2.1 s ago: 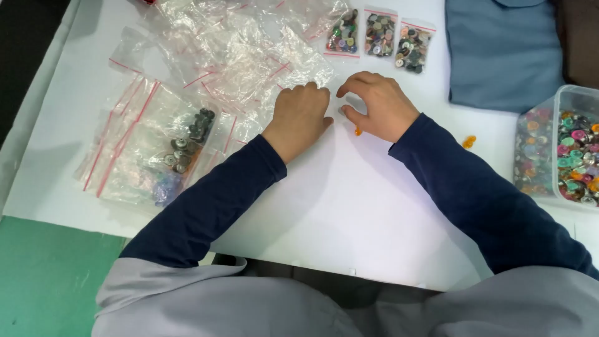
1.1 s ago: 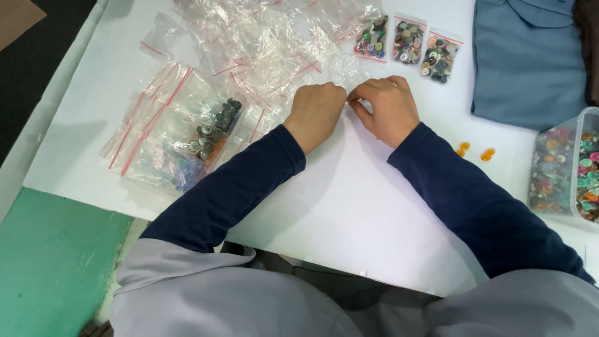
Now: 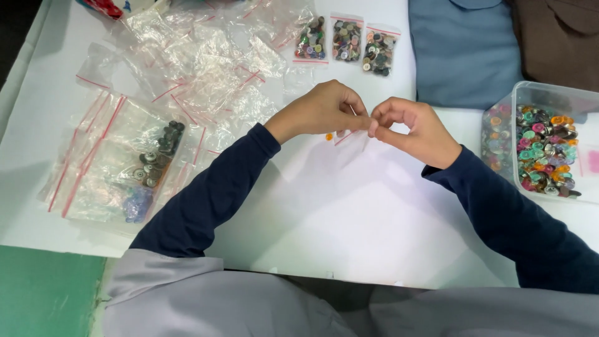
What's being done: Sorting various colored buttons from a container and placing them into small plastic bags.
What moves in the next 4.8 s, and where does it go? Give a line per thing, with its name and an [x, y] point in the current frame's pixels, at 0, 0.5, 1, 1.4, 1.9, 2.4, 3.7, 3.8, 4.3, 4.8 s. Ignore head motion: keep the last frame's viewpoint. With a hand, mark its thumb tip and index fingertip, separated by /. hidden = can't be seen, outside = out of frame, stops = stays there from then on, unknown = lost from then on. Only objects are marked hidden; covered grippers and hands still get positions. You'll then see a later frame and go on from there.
small clear zip bag with red seal: [354, 145] [362, 135] [356, 133] [348, 137] [353, 127] [351, 132] [319, 98] [325, 106] [353, 140] [344, 139]
pair of orange buttons: [330, 138] [330, 138] [330, 138] [330, 138] hidden hidden hidden [356, 138] [384, 119] [355, 132]
left hand: [368, 131]/[366, 128] [369, 108]/[374, 106] [367, 132]/[364, 124] [367, 131]/[362, 122] [371, 87]/[382, 121] [383, 96]/[376, 122] [320, 53]/[348, 79] [330, 62]/[356, 89] [375, 106]/[386, 142] [351, 103]/[376, 130]
right hand: [371, 131]/[369, 124] [391, 117]/[388, 117] [374, 129]/[373, 116] [371, 134]/[372, 123] [376, 126]/[369, 115] [365, 149]/[359, 135] [334, 161]/[327, 158] [350, 145]/[345, 133] [377, 125]/[381, 112] [375, 122]/[366, 116]

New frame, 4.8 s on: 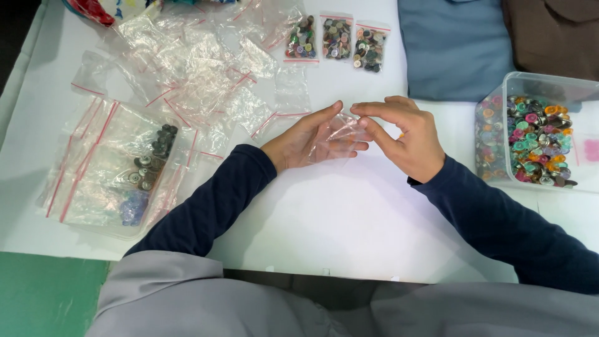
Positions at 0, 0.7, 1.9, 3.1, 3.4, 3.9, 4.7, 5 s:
small clear zip bag with red seal: [335, 137] [316, 127] [327, 140] [330, 146] [322, 141] [326, 142] [335, 148] [338, 150]
pair of orange buttons: [346, 129] [316, 145] hidden hidden hidden hidden hidden hidden
orange button: [431, 130] [431, 130] hidden hidden hidden hidden hidden [403, 140]
left hand: [340, 100]/[367, 126] [303, 89]/[337, 107] [313, 103]/[351, 121] [323, 115]/[348, 131] [311, 101]/[347, 123] [314, 104]/[346, 127] [326, 108]/[359, 129] [327, 114]/[360, 134]
right hand: [363, 118]/[354, 112] [352, 136]/[346, 134] [374, 100]/[365, 93] [345, 118]/[340, 107] [391, 124]/[385, 104] [392, 145]/[385, 135] [421, 130]/[426, 109] [403, 144]/[400, 142]

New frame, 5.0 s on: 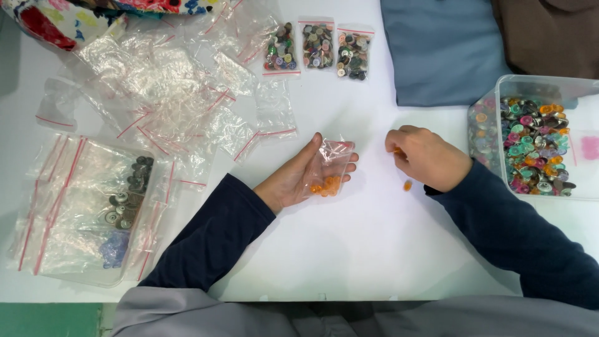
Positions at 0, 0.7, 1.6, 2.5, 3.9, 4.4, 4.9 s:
small clear zip bag with red seal: [329, 168] [320, 157] [324, 162] [325, 155] [342, 139] [340, 131] [341, 133]
orange button: [407, 185] hidden [367, 139] hidden hidden hidden hidden
left hand: [316, 133]/[352, 147] [300, 123]/[338, 133] [309, 126]/[345, 138] [302, 139]/[343, 132] [342, 158]/[338, 152] [340, 166]/[337, 152] [336, 167]/[333, 157]
right hand: [398, 153]/[394, 151] [361, 154]/[361, 138] [367, 145]/[364, 136] [331, 181]/[330, 156] [339, 154]/[341, 148] [347, 151]/[345, 140] [344, 154]/[344, 143]

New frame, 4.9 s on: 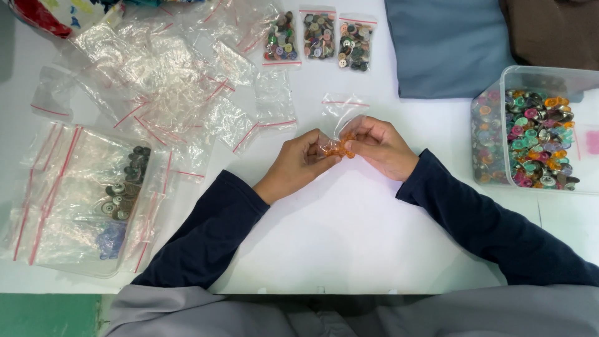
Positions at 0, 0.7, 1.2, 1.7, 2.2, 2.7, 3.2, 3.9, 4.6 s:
left hand: [334, 161]/[331, 151] [339, 158]/[337, 151] [338, 161]/[331, 159] [335, 149]/[334, 150] [339, 154]/[334, 151] [335, 144]/[332, 148] [327, 141]/[324, 144] [336, 164]/[331, 150] [340, 165]/[333, 150]
right hand: [343, 148]/[342, 137] [343, 148]/[346, 141] [341, 154]/[342, 144] [341, 155]/[342, 143] [340, 163]/[342, 148] [340, 154]/[347, 143] [350, 143]/[343, 137] [342, 154]/[340, 144] [345, 154]/[342, 145]

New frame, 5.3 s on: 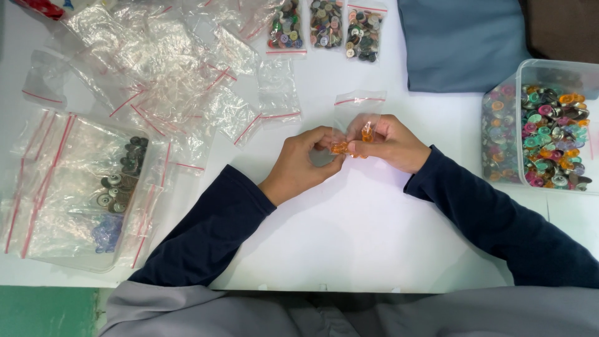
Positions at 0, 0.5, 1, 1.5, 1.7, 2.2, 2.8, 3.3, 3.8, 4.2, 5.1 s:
small clear zip bag with red seal: [357, 124] [353, 126] [358, 120] [361, 131] [357, 128] [357, 113] [356, 115] [353, 112] [339, 120] [342, 126] [335, 129]
left hand: [346, 158]/[340, 142] [339, 157]/[333, 142] [344, 149]/[338, 129] [343, 155]/[337, 137] [344, 154]/[338, 133] [338, 135]/[341, 136] [334, 138]/[332, 139] [335, 137]/[332, 139] [333, 134]/[333, 132] [348, 154]/[335, 148] [341, 153]/[336, 145]
right hand: [349, 150]/[349, 141] [343, 147]/[341, 137] [351, 142]/[344, 122] [355, 147]/[345, 128] [356, 144]/[344, 123] [354, 134]/[349, 120] [352, 137]/[349, 117] [351, 130]/[347, 113] [358, 128]/[353, 120] [358, 127]/[354, 123] [343, 159]/[343, 145]

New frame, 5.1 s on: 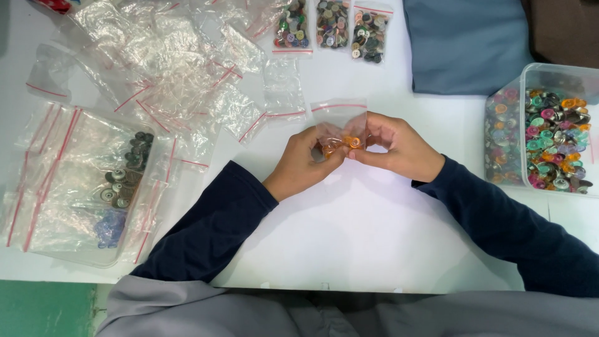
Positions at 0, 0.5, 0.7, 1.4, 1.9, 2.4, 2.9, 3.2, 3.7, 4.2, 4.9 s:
small clear zip bag with red seal: [340, 127] [339, 119] [334, 121] [338, 133] [337, 129] [348, 133] [370, 131] [368, 135] [352, 154] [348, 165] [347, 166]
left hand: [345, 151]/[341, 144] [342, 139]/[341, 131] [339, 140]/[339, 132] [347, 142]/[346, 143] [350, 148]/[345, 146] [346, 146]/[341, 145] [344, 151]/[344, 136] [344, 151]/[344, 135] [346, 149]/[345, 136] [337, 133]/[342, 141] [347, 143]/[344, 146]
right hand: [348, 157]/[348, 144] [350, 148]/[349, 136] [355, 141]/[352, 126] [355, 145]/[353, 136] [357, 143]/[355, 128] [355, 158]/[350, 142] [359, 148]/[354, 140] [359, 149]/[353, 139] [353, 161]/[345, 153] [360, 140]/[353, 157] [358, 138]/[350, 152]

